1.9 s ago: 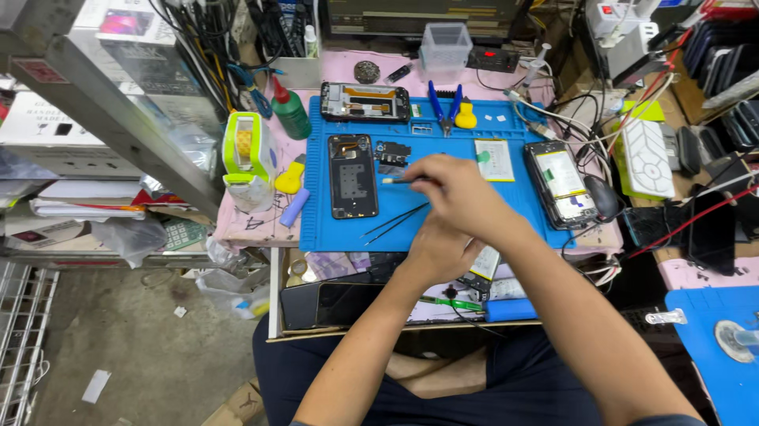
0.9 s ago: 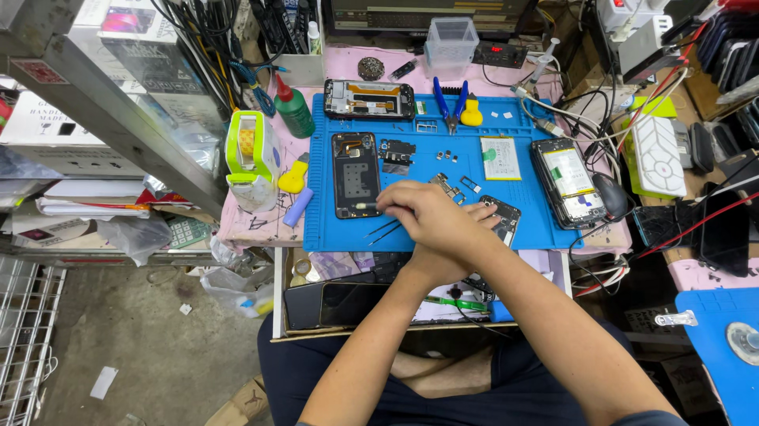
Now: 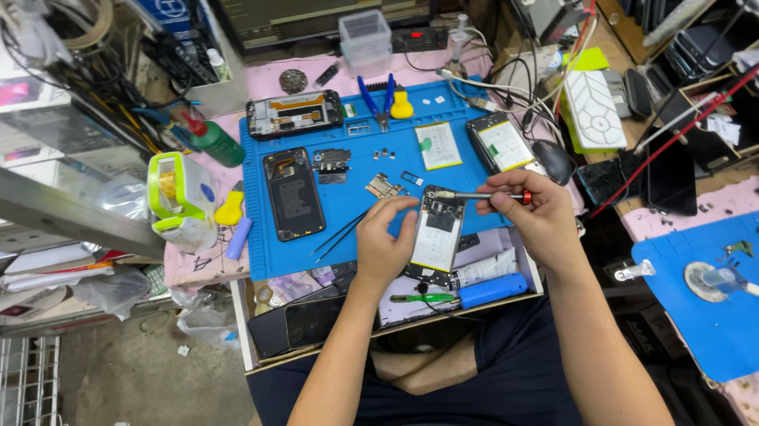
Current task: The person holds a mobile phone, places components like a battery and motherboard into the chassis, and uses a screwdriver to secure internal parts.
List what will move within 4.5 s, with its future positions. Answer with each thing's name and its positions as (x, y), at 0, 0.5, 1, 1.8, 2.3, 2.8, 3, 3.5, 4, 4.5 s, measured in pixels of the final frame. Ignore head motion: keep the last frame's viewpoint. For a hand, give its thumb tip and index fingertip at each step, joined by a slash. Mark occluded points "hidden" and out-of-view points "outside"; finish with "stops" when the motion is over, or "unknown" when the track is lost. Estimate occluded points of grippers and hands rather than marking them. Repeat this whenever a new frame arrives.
precision screwdriver with red cap: (484, 195) (480, 206) (483, 216) (483, 220) (486, 224) (488, 222) (490, 224) (489, 226) stops
left hand: (411, 213)/(414, 202) (433, 215)/(426, 205) (436, 225)/(436, 218) (431, 226)/(429, 221) (432, 224)/(428, 224) (433, 228)/(431, 223) (432, 229)/(430, 224) (430, 228)/(427, 224) (428, 228)/(428, 225) (432, 233)/(430, 230)
right hand: (495, 196)/(491, 182) (493, 205)/(488, 190) (494, 216)/(488, 200) (496, 220)/(491, 204) (482, 232)/(480, 208) (497, 228)/(494, 206) (499, 230)/(495, 209) (497, 232)/(495, 215) (496, 234)/(494, 216) (492, 236)/(490, 220)

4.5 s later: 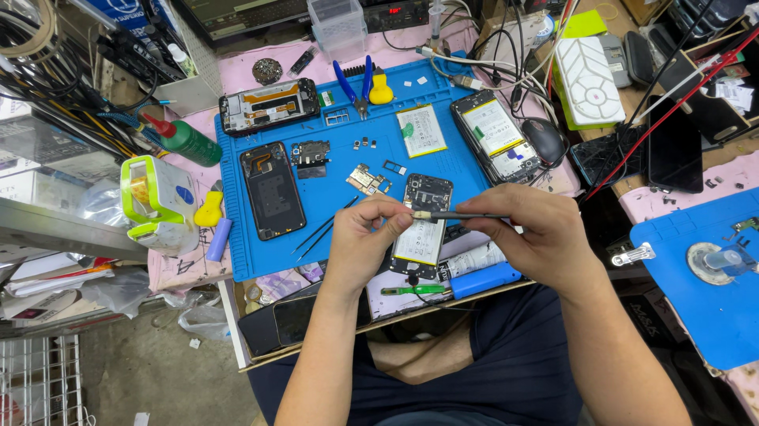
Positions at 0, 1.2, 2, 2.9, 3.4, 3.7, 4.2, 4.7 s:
precision screwdriver with red cap: (465, 215) (447, 155) (438, 159) (426, 164) (428, 167) (440, 171) (463, 179) (488, 188)
left hand: (412, 220)/(412, 217) (432, 216)/(422, 190) (430, 216)/(422, 190) (434, 217)/(424, 203) (433, 219)/(423, 197) (438, 221)/(422, 197) (438, 222)/(422, 195) (447, 230)/(422, 188)
right hand: (472, 222)/(467, 206) (443, 156)/(433, 130) (435, 156)/(428, 137) (421, 149)/(412, 142) (417, 155)/(430, 149) (415, 152)/(415, 145) (406, 153)/(395, 137) (495, 184)/(493, 160)

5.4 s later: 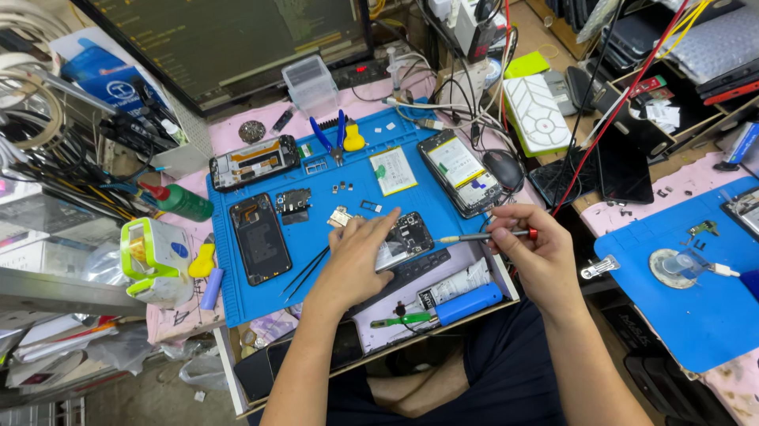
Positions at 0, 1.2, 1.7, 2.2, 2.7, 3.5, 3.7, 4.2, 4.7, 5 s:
precision screwdriver with red cap: (487, 235) (472, 265) (466, 274) (465, 276) (453, 272) (425, 199) (422, 201) (415, 205) (408, 209) (409, 205)
left hand: (387, 279)/(394, 211) (421, 279)/(415, 277) (403, 282)/(398, 282) (404, 283)/(399, 283) (402, 278)/(402, 271) (402, 246)/(400, 224) (404, 245)/(400, 224) (386, 263)/(370, 223) (342, 230)/(336, 217) (359, 245)/(352, 224)
right hand: (497, 234)/(496, 213) (486, 254)/(481, 239) (480, 264)/(477, 249) (477, 269)/(476, 251) (459, 277)/(459, 249) (425, 195)/(411, 169) (422, 197)/(408, 172) (399, 206)/(400, 186) (406, 198)/(397, 180) (397, 194)/(404, 186)

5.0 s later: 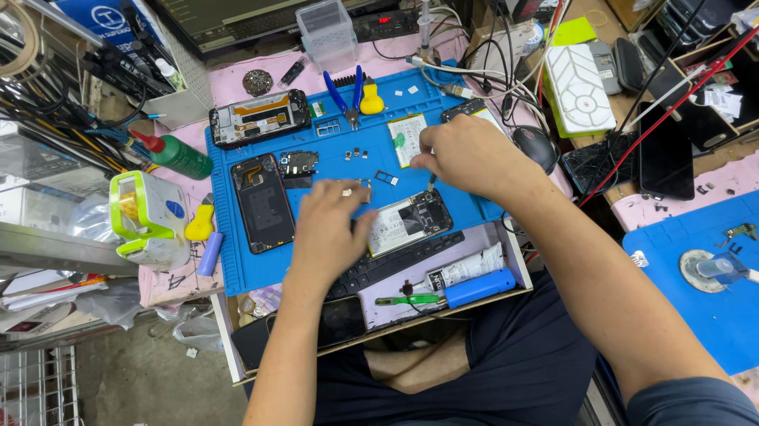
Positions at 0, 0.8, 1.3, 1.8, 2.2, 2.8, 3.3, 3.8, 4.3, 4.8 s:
precision screwdriver with red cap: (433, 179) (431, 185) (427, 183) (430, 181) (450, 209) (450, 214) (451, 212) (446, 218) (445, 188) (427, 181)
left hand: (375, 217)/(368, 194) (402, 258)/(385, 217) (403, 259)/(385, 218) (402, 257)/(387, 213) (404, 245)/(401, 230) (399, 242)/(396, 241) (393, 239)/(385, 238) (393, 240)/(387, 238) (405, 256)/(398, 229) (401, 257)/(401, 227)
right hand: (422, 165)/(430, 156) (431, 175)/(435, 166) (429, 171)/(421, 160) (432, 178)/(438, 171) (452, 209)/(454, 202) (452, 200)/(456, 209) (457, 198)/(459, 206) (451, 229)/(450, 212) (445, 191)/(437, 169) (432, 181)/(420, 162)

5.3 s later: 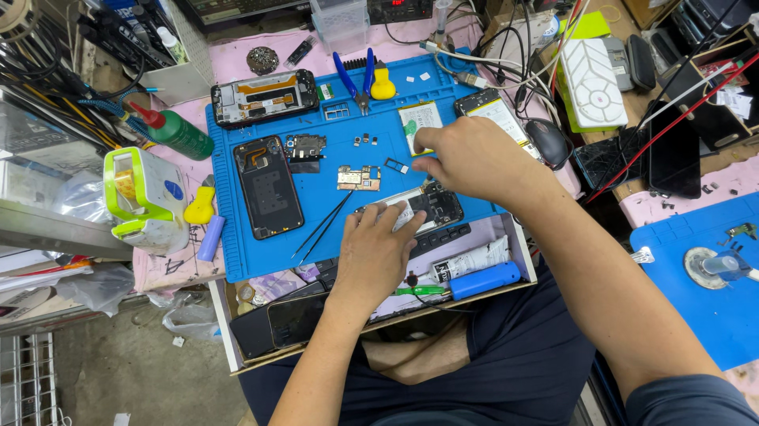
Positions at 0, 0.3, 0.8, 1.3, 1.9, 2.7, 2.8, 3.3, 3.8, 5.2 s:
precision screwdriver with red cap: (429, 178) (430, 174) (427, 179) hidden hidden (491, 187) (496, 187) (505, 194) (489, 195) (480, 176)
open phone chassis with white battery: (413, 212) (413, 212) (413, 213) (412, 213) (410, 214) (420, 200) stops
left hand: (411, 244)/(421, 213) (413, 244)/(420, 214) (412, 245)/(420, 214) (412, 246)/(421, 214) (409, 247)/(419, 214) (449, 210)/(444, 196) (448, 207)/(443, 197) (444, 210)/(434, 202) (424, 203)/(426, 201) (419, 221)/(424, 207)
right hand: (420, 168)/(423, 150) (418, 161)/(427, 148) (426, 164)/(420, 149) (422, 157)/(424, 152) (426, 166)/(422, 151) (489, 190)/(494, 162) (491, 192)/(496, 166) (497, 198)/(504, 171) (491, 203)/(503, 181) (478, 184)/(493, 145)

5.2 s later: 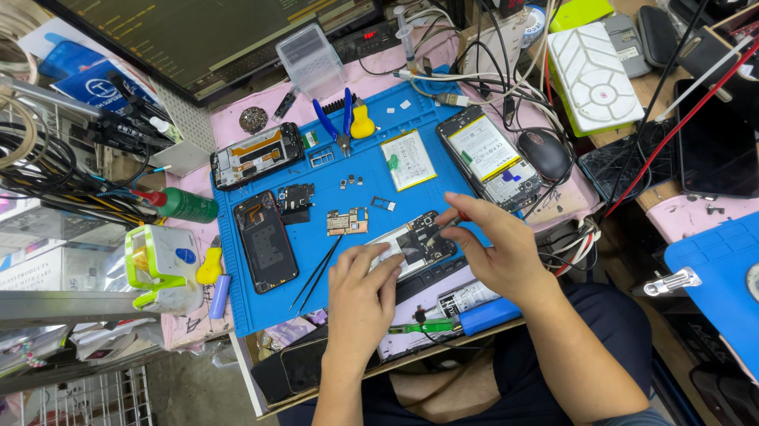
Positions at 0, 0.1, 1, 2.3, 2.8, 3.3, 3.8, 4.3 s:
precision screwdriver with red cap: (446, 225) (442, 225) hidden hidden hidden (468, 256) (472, 280) (471, 289)
open phone chassis with white battery: (406, 247) (404, 248) (399, 256) stops
left hand: (397, 273)/(401, 258) (396, 272)/(401, 259) (395, 273)/(400, 259) (407, 288)/(410, 260) (408, 290)/(411, 261) (400, 298)/(392, 274) (416, 306)/(407, 300) (413, 315)/(408, 315)
right hand: (449, 231)/(450, 194) (444, 231)/(441, 197) (413, 229)/(407, 220) (412, 231)/(415, 214) (404, 237)/(405, 226) (471, 239)/(468, 225) (478, 271)/(467, 237) (479, 299)/(472, 250)

